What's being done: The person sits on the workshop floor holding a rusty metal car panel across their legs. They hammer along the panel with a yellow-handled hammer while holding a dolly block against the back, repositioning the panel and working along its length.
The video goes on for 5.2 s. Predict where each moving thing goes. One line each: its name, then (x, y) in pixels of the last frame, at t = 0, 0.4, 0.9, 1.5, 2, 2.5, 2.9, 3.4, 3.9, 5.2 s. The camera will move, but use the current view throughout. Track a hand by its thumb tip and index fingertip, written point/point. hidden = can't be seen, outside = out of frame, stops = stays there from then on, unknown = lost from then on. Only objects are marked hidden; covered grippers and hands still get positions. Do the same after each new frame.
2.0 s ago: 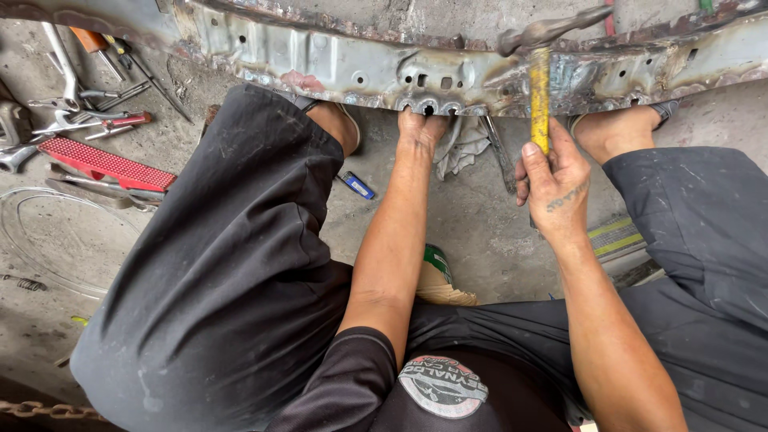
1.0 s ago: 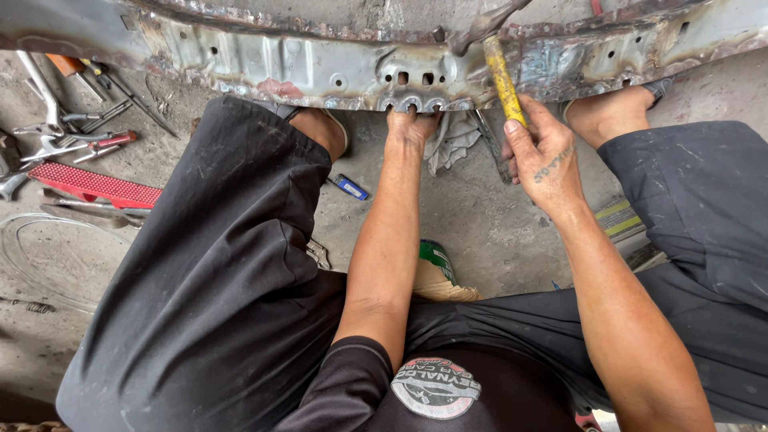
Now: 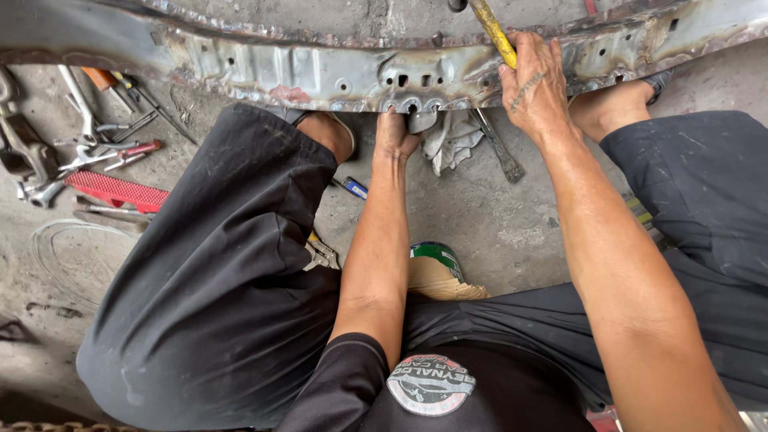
yellow-handled hammer: (492, 28) (495, 32) (505, 60) (494, 70) (513, 59) (487, 77) (475, 77) (481, 80) (478, 75) (693, 50)
left hand: (402, 78)/(417, 73) (391, 85)/(412, 78) (409, 75)/(423, 71) (372, 73)/(389, 55) (368, 74)/(391, 56) (371, 73)/(392, 55) (368, 77)/(387, 56) (366, 82)/(391, 62) (365, 78)/(388, 56) (371, 73)/(387, 55)
right hand: (506, 71)/(513, 45) (504, 72)/(513, 44) (510, 113)/(517, 84) (498, 127)/(504, 94) (528, 102)/(539, 57) (507, 114)/(512, 89) (494, 121)/(502, 90) (487, 106)/(493, 83) (496, 117)/(504, 91) (568, 75)/(574, 37)

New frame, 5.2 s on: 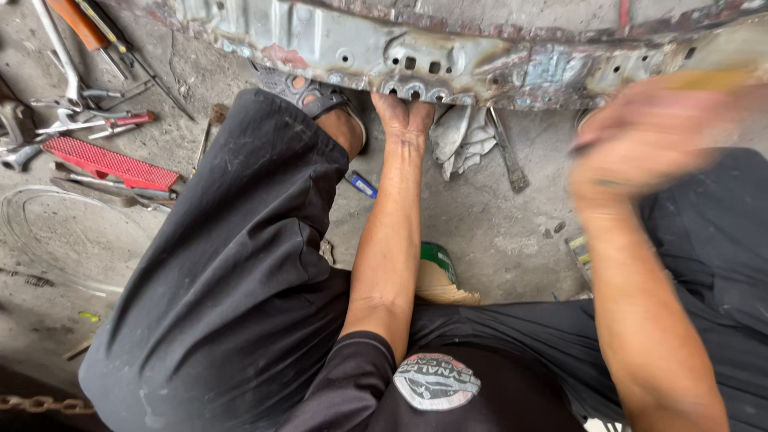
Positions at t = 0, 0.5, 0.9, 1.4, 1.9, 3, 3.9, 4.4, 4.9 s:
rusty metal car panel: (436, 61) (436, 58) (435, 58) (432, 52) (432, 51) (432, 46) (432, 41) (434, 39) (437, 30)
yellow-handled hammer: (714, 80) (509, 61) (738, 62) (518, 49) (528, 67) (510, 42) (485, 60) (675, 22) (565, 7)
left hand: (380, 59)/(399, 42) (381, 50)/(397, 30) (375, 51)/(395, 33) (380, 52)/(394, 31) (372, 58)/(393, 39) (370, 40)/(392, 23) (366, 40)/(396, 20) (367, 37)/(391, 15) (369, 31)/outside
right hand: (587, 90)/(597, 51) (522, 115)/(528, 82) (662, 86)/(665, 43) (531, 102)/(536, 68) (532, 84)/(537, 62) (524, 88)/(528, 56) (506, 106)/(510, 76) (630, 65)/(673, 14) (561, 71)/(583, 23)

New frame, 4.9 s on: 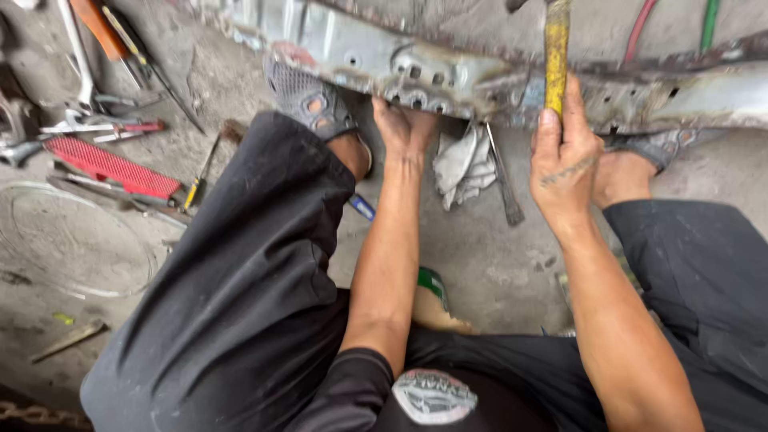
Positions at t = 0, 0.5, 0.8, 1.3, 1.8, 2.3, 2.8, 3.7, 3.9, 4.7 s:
yellow-handled hammer: (557, 54) (503, 81) (498, 65) (503, 77) (525, 117) (520, 109) (530, 108) (503, 129) (532, 120) (497, 128)
left hand: (377, 70)/(402, 45) (381, 71)/(408, 52) (386, 69)/(413, 47) (380, 77)/(411, 52) (396, 89)/(427, 66) (412, 87)/(446, 66) (416, 81)/(445, 59) (415, 93)/(450, 74) (416, 92)/(454, 72) (415, 86)/(451, 65)
right hand: (554, 109)/(573, 69) (516, 124)/(523, 93) (511, 123)/(521, 82) (519, 125)/(530, 94) (524, 171)/(540, 147) (526, 162)/(540, 131) (526, 160)/(549, 127) (510, 177)/(521, 152) (523, 172)/(543, 146) (507, 169)/(516, 137)

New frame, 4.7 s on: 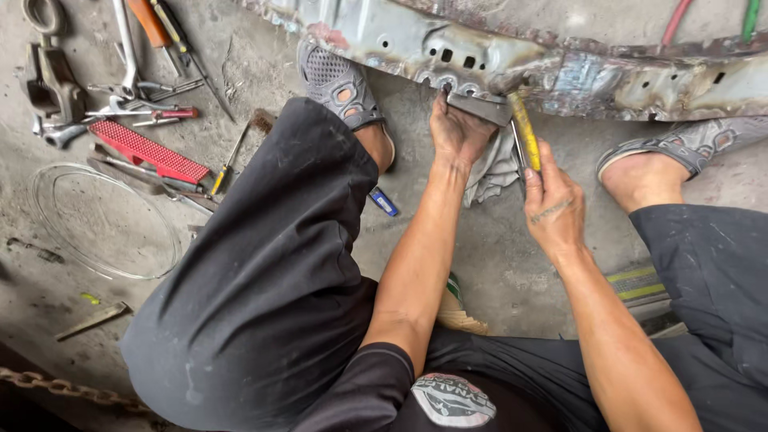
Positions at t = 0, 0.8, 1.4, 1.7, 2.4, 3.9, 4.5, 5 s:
rusty metal car panel: (470, 56) (486, 55) (488, 52) (485, 52) (476, 46) (453, 60) (468, 55) outside
yellow-handled hammer: (523, 127) (510, 91) (461, 83) (514, 145) (511, 173) (482, 147) (485, 150) (476, 152)
steel dolly block: (478, 108) (447, 90) (432, 85) (439, 95) (393, 83) (398, 107) stops
left hand: (441, 83)/(478, 64) (410, 71)/(437, 47) (398, 70)/(425, 44) (401, 74)/(425, 58) (399, 62)/(388, 58) (407, 58)/(422, 62) (417, 50)/(427, 61) outside
right hand: (531, 169)/(543, 137) (517, 149)/(535, 110) (488, 132)/(488, 89) (539, 190)/(545, 161) (543, 207)/(542, 182) (504, 175)/(506, 160) (502, 174)/(502, 166) (495, 166)/(488, 166)

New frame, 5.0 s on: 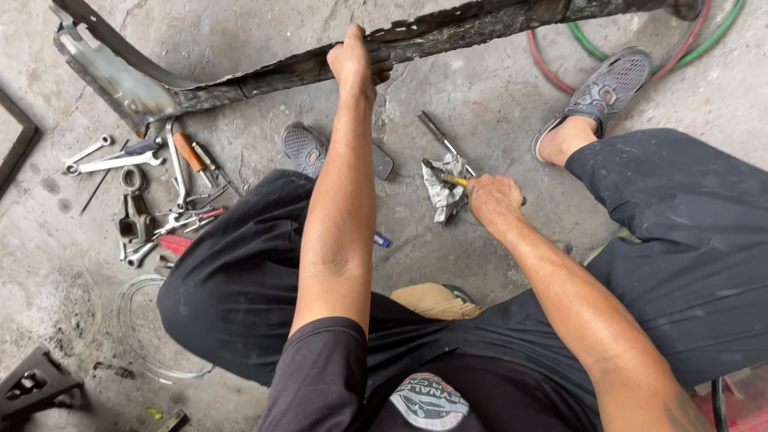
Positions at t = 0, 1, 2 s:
rusty metal car panel: (402, 43) outside (393, 89)
yellow-handled hammer: (455, 180) (466, 198) (484, 193)
left hand: (358, 22)/(375, 40) outside/(220, 36) (308, 105)/(282, 100)
right hand: (476, 187)/(472, 190) (495, 222)/(490, 200) (501, 150)/(503, 128)

